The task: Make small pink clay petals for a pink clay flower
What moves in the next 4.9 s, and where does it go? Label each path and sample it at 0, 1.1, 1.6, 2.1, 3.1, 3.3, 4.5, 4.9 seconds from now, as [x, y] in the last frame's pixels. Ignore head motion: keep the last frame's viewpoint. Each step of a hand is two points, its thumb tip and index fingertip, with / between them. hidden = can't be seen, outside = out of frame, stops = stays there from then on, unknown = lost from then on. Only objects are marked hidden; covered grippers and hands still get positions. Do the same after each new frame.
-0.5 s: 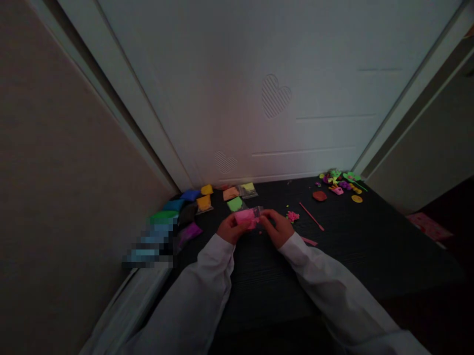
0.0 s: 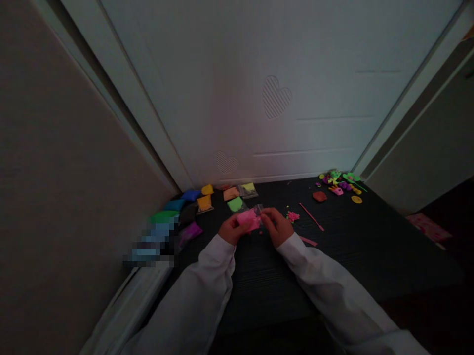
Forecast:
clear bag of pink clay: [250, 219] [221, 217] stops
small piece of pink clay: [261, 233] [258, 223] [259, 221] [256, 218] [259, 220] [258, 223] [260, 222] [261, 221]
left hand: [252, 223]/[250, 216] [219, 213]/[214, 204] [225, 213]/[223, 206] [228, 214]/[227, 208] [228, 213]/[229, 209] [228, 213]/[229, 209] [229, 214]/[230, 210] [231, 215]/[232, 212]
right hand: [264, 218]/[261, 214] [261, 225]/[257, 225] [260, 223]/[258, 224] [262, 223]/[256, 219] [262, 222]/[259, 221] [261, 223]/[262, 226] [262, 221]/[263, 220] [262, 221]/[265, 221]

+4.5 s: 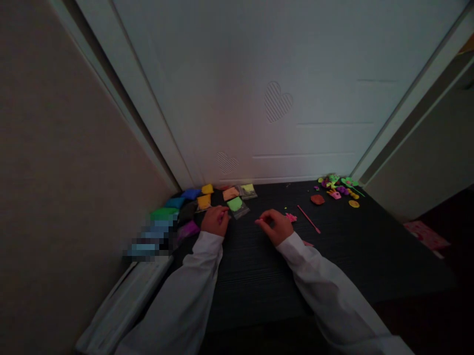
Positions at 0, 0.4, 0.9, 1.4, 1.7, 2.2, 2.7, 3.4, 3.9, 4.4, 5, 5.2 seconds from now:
left hand: [228, 213]/[228, 209] [230, 215]/[231, 211] [230, 215]/[231, 211] [230, 214]/[231, 211] [230, 214]/[231, 211] [248, 221]/[253, 220] [247, 221]/[253, 220] [252, 228]/[258, 227] [253, 230]/[260, 230] [251, 229]/[260, 229] [249, 226]/[260, 229] [247, 224]/[260, 227]
right hand: [259, 221]/[261, 220] [259, 221]/[263, 221] [258, 224]/[261, 224] [258, 224]/[258, 221] [262, 220]/[256, 219] [258, 224]/[252, 216] [258, 225]/[252, 216] [255, 231]/[253, 213] [255, 232]/[254, 211] [255, 232]/[256, 208] stops

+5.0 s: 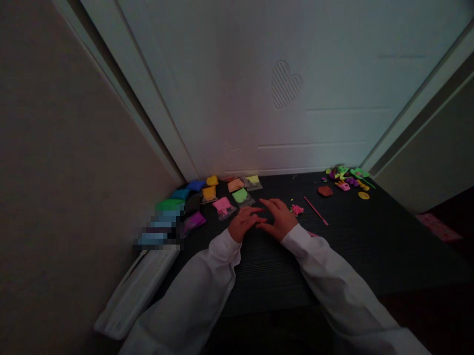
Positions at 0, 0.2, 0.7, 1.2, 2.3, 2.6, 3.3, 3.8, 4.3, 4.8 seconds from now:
small piece of pink clay: [261, 221] [260, 219] [259, 220] [262, 218] [259, 217] [259, 217] [259, 218] [262, 213] stops
left hand: [255, 217]/[266, 220] [253, 215]/[266, 218] [253, 216]/[266, 218] [249, 214]/[263, 217] [256, 220]/[256, 214] [258, 222]/[258, 213] [248, 212]/[257, 201] [244, 210]/[256, 199] [245, 211]/[259, 206] [249, 213]/[261, 207]
right hand: [259, 226]/[261, 199] [260, 223]/[263, 197] [259, 223]/[262, 198] [261, 221]/[265, 196] [263, 220]/[264, 199] [263, 219]/[264, 200] [261, 220]/[263, 199] [263, 216]/[266, 196] stops

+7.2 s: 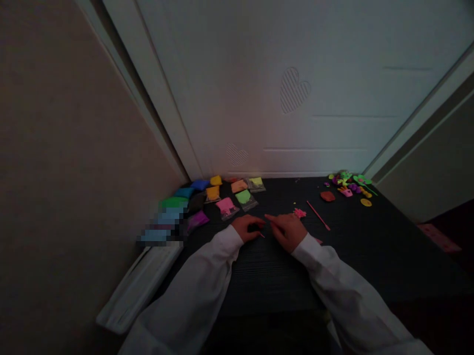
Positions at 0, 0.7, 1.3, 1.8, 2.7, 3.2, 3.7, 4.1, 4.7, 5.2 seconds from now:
left hand: [260, 233]/[266, 223] [257, 220]/[261, 217] stops
right hand: [274, 225]/[265, 217] [261, 259]/[257, 235] [263, 251]/[261, 229] [262, 236]/[268, 231] [266, 236]/[269, 236] [268, 248]/[263, 230] [268, 257]/[263, 233] [269, 259]/[264, 234] [270, 262]/[263, 236] [269, 258]/[265, 232]

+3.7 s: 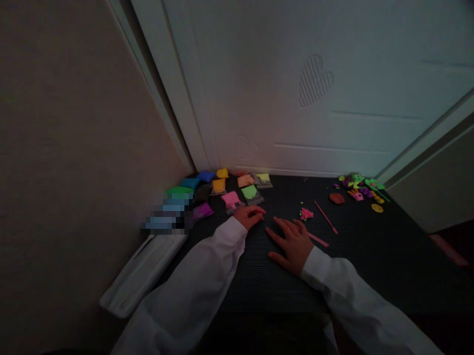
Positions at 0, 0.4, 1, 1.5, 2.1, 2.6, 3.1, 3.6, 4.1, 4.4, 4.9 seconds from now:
small piece of pink clay: [267, 230] [267, 231] [268, 231] [269, 231] [269, 239] [266, 235] [267, 236] [267, 237] [267, 238] hidden hidden
right hand: [272, 256]/[268, 231] [274, 257]/[269, 232] [274, 261]/[268, 234] [274, 257]/[271, 229] [274, 243]/[273, 237] [270, 239]/[271, 236] [268, 262]/[263, 237] [268, 268]/[261, 241] [269, 261]/[264, 235] stops

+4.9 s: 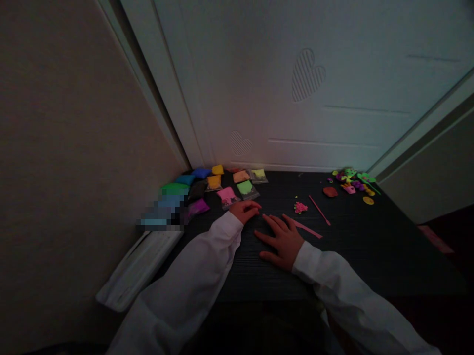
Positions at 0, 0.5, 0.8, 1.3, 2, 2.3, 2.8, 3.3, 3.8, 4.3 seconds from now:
flat pink plastic clay knife: [304, 228] [304, 228] [304, 228] [304, 228] [304, 228] [301, 226] [292, 228] [282, 224] [278, 225] [277, 228]
left hand: [259, 209]/[261, 208] [259, 210]/[261, 208] [258, 210]/[261, 208] [259, 210]/[261, 208] [262, 225]/[263, 223] [264, 222]/[264, 219] [269, 224]/[268, 222] [268, 232]/[266, 225] [267, 226]/[269, 223] [267, 222]/[270, 223]
right hand: [264, 254]/[258, 232] [264, 250]/[259, 229] [264, 251]/[258, 230] [271, 232]/[270, 215] [270, 226]/[268, 223] [298, 225]/[298, 218] [293, 230]/[291, 225] [286, 238]/[280, 231] stops

